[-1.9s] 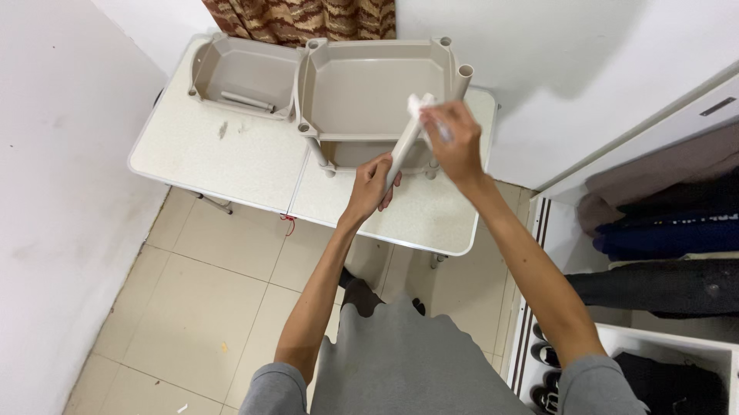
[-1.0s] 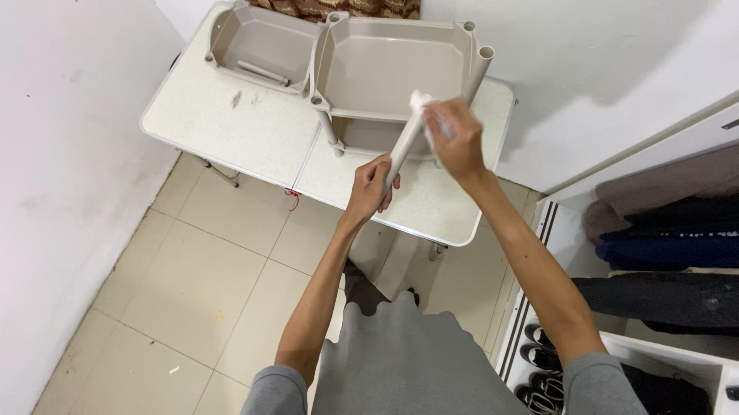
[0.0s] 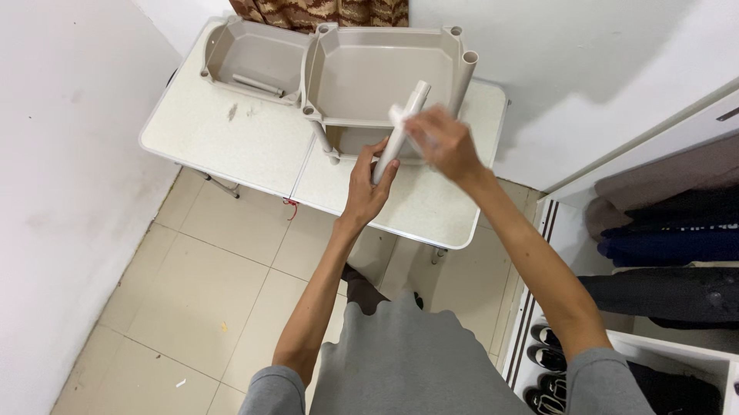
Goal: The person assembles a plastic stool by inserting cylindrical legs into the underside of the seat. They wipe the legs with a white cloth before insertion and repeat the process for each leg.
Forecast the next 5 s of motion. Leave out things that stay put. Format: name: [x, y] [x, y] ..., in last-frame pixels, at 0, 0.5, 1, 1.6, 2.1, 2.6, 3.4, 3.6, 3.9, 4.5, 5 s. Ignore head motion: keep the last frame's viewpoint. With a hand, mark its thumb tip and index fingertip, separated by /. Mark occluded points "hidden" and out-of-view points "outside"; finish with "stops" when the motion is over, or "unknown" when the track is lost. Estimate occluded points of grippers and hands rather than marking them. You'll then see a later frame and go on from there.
beige plastic tube leg: [401, 133] [404, 124] [410, 116] [398, 125] [413, 134] [432, 142] [421, 151] [412, 150] [398, 155] [344, 146] [341, 163]
white cloth: [405, 121] [436, 88] [420, 98] [421, 91] [433, 106] [428, 147] [437, 130] [423, 132] [419, 117] [348, 136] [355, 129]
left hand: [397, 161]/[388, 144] [399, 154]/[392, 131] [405, 145]/[398, 121] [380, 141]/[397, 134] [392, 142]/[409, 163] [415, 149]/[429, 157] [415, 167]/[425, 172] [402, 164]/[417, 170] [387, 168]/[403, 174] [332, 162]/[350, 184] [326, 178]/[353, 183]
right hand: [406, 130]/[406, 125] [428, 99]/[431, 90] [421, 105]/[421, 99] [415, 105]/[415, 99] [429, 114]/[428, 105] [433, 151]/[429, 142] [437, 140]/[433, 133] [426, 143]/[424, 136] [423, 123]/[419, 113] [352, 141]/[351, 134] [352, 141]/[349, 136]

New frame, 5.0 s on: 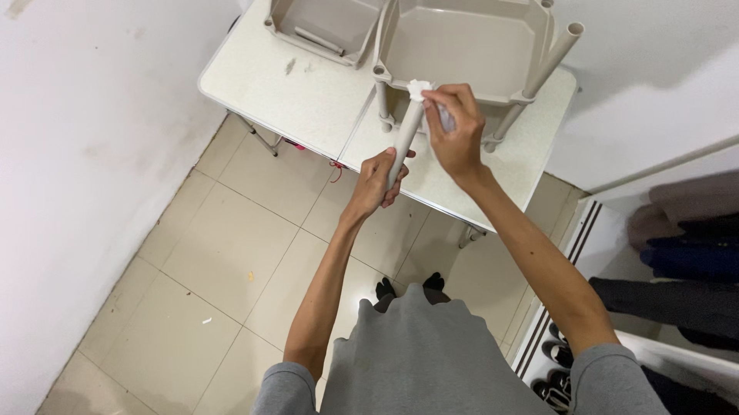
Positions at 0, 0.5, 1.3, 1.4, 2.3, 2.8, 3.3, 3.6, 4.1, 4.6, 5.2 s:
beige plastic tube leg: [405, 135] [433, 124] [464, 98] [455, 93] [431, 93] [429, 101] [431, 94] [438, 102] [436, 107] [439, 110] [441, 113]
white cloth: [430, 100] [467, 94] [490, 65] [463, 109] [428, 106] [462, 66] [432, 98] [465, 76] [431, 122] [466, 80] [438, 122]
left hand: [389, 148]/[413, 157] [417, 136]/[436, 145] [450, 119]/[466, 118] [441, 112]/[455, 134] [411, 126]/[427, 128] [408, 132]/[429, 107] [419, 122]/[423, 113] [425, 125]/[431, 116] [413, 116]/[439, 142] [416, 121]/[440, 112] [420, 124]/[440, 135]
right hand: [423, 112]/[422, 106] [462, 94]/[465, 87] [490, 77]/[491, 69] [467, 108]/[465, 97] [432, 112]/[428, 105] [451, 79]/[452, 74] [439, 97]/[437, 87] [462, 73]/[463, 67] [440, 120]/[438, 109] [466, 90]/[466, 84] [446, 127]/[442, 116]

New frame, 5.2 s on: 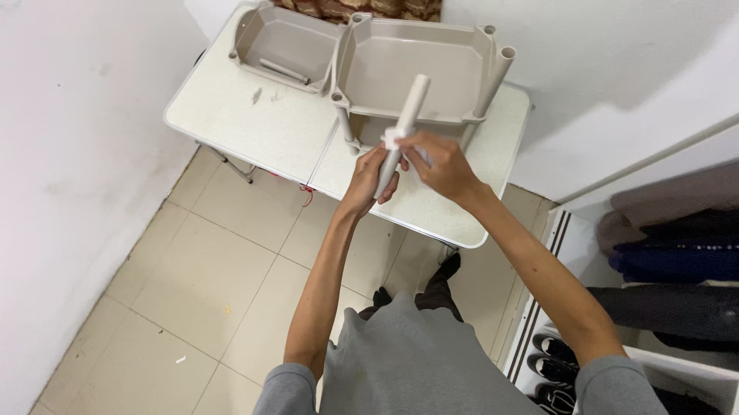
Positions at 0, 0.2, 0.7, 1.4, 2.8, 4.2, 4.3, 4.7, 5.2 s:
beige plastic tube leg: [402, 131] [407, 134] [376, 119] [393, 126] [403, 132] [403, 125] [402, 132] [399, 135] [403, 138]
white cloth: [398, 141] [430, 108] [427, 155] [398, 122] [412, 108] [394, 134] [411, 105] [411, 108] [399, 132]
left hand: [383, 143]/[404, 152] [394, 155]/[402, 127] [382, 131]/[366, 111] [380, 148]/[399, 134] [393, 156]/[396, 147] [390, 147]/[405, 152] [385, 147]/[408, 154] [403, 160]/[393, 148] [386, 149]/[406, 167]
right hand: [406, 145]/[401, 135] [430, 110]/[427, 103] [419, 127]/[417, 125] [400, 129]/[401, 118] [411, 116]/[411, 107] [399, 139]/[395, 129] [411, 116]/[409, 105] [409, 122]/[407, 111] [404, 136]/[400, 128]

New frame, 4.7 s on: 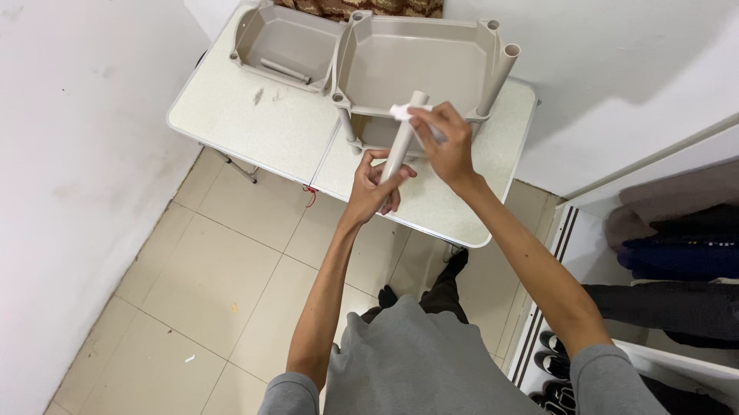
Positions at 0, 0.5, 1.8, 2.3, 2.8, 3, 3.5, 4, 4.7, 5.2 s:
beige plastic tube leg: [401, 143] [405, 146] [382, 145] [385, 143] [352, 149] [353, 145] [353, 143] [376, 129] [410, 140] [412, 152]
white cloth: [412, 116] [401, 142] [434, 133] [435, 130] [424, 143] [401, 148] [415, 140] [403, 151] [416, 117] [424, 121]
left hand: [404, 169]/[394, 156] [387, 157]/[407, 175] [381, 161]/[383, 143] [374, 162]/[376, 147] [345, 149]/[364, 145] [343, 142]/[360, 134] [350, 140]/[368, 137] [378, 148]/[386, 135] [398, 158]/[413, 144] [399, 169]/[408, 151]
right hand: [411, 130]/[409, 119] [406, 145]/[401, 137] [431, 114]/[425, 109] [429, 111]/[426, 108] [422, 123]/[422, 118] [396, 143]/[400, 136] [412, 133]/[415, 129] [401, 144]/[404, 138] [413, 122]/[417, 116] [418, 130]/[421, 123]

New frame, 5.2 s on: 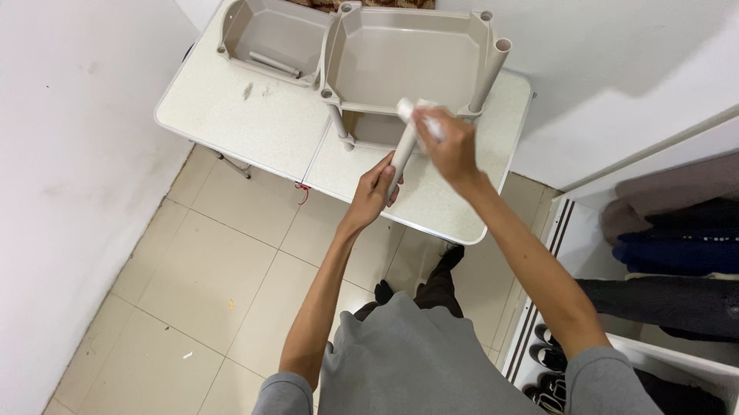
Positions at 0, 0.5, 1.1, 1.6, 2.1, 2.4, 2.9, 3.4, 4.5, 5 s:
beige plastic tube leg: [404, 149] [403, 170] [398, 159] [400, 113] [361, 56] [319, 49] [313, 58] [314, 73] [301, 68] [304, 73]
white cloth: [417, 116] [464, 144] [458, 182] [458, 195] stops
left hand: [392, 166]/[400, 148] [393, 178]/[404, 174] [399, 171]/[394, 157] [399, 135]/[393, 116] [308, 116]/[310, 106] [305, 103]/[309, 93] [315, 103]/[320, 99] [317, 104]/[323, 101] [313, 107]/[311, 91] [314, 109]/[314, 96]
right hand: [410, 127]/[413, 120] [465, 135]/[467, 132] [447, 178]/[446, 173] [396, 108]/[395, 103] [354, 42]/[350, 39] [310, 41]/[308, 39] [298, 52]/[298, 54] [295, 62]/[301, 72] [282, 60]/[291, 67] [286, 63]/[294, 77]

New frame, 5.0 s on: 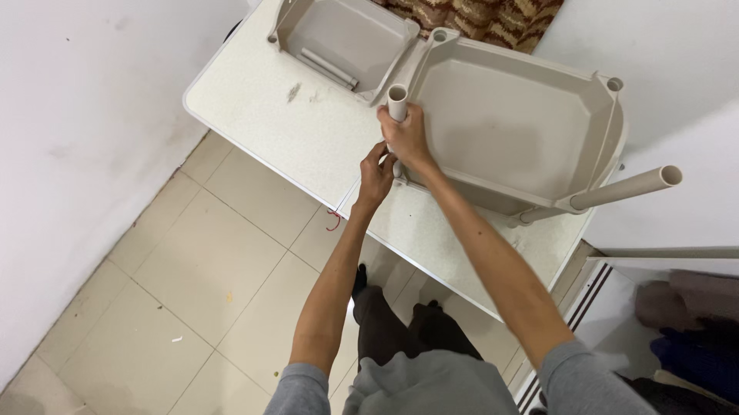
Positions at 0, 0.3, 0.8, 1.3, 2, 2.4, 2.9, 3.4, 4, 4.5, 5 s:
beige plastic tube leg: [397, 120] [397, 115] [397, 118] [399, 118] [407, 140] [408, 121] stops
left hand: [391, 155]/[394, 140] [392, 155]/[395, 141] [393, 154]/[392, 139] [396, 156]/[394, 141] [391, 144]/[398, 129] [402, 149]/[405, 122] [400, 150]/[401, 127] [346, 164]/[355, 154] [291, 80]/[300, 74] [302, 60]/[306, 46] [301, 44]/[302, 22]
right hand: [380, 107]/[386, 126] [381, 111]/[389, 128] [379, 115]/[389, 129] [383, 122]/[393, 133] [392, 140]/[402, 132] [409, 76]/[404, 95] [416, 76]/[404, 109] [434, 149]/[416, 160] [345, 77]/[340, 88] [351, 68]/[354, 64] [342, 77]/[350, 63]

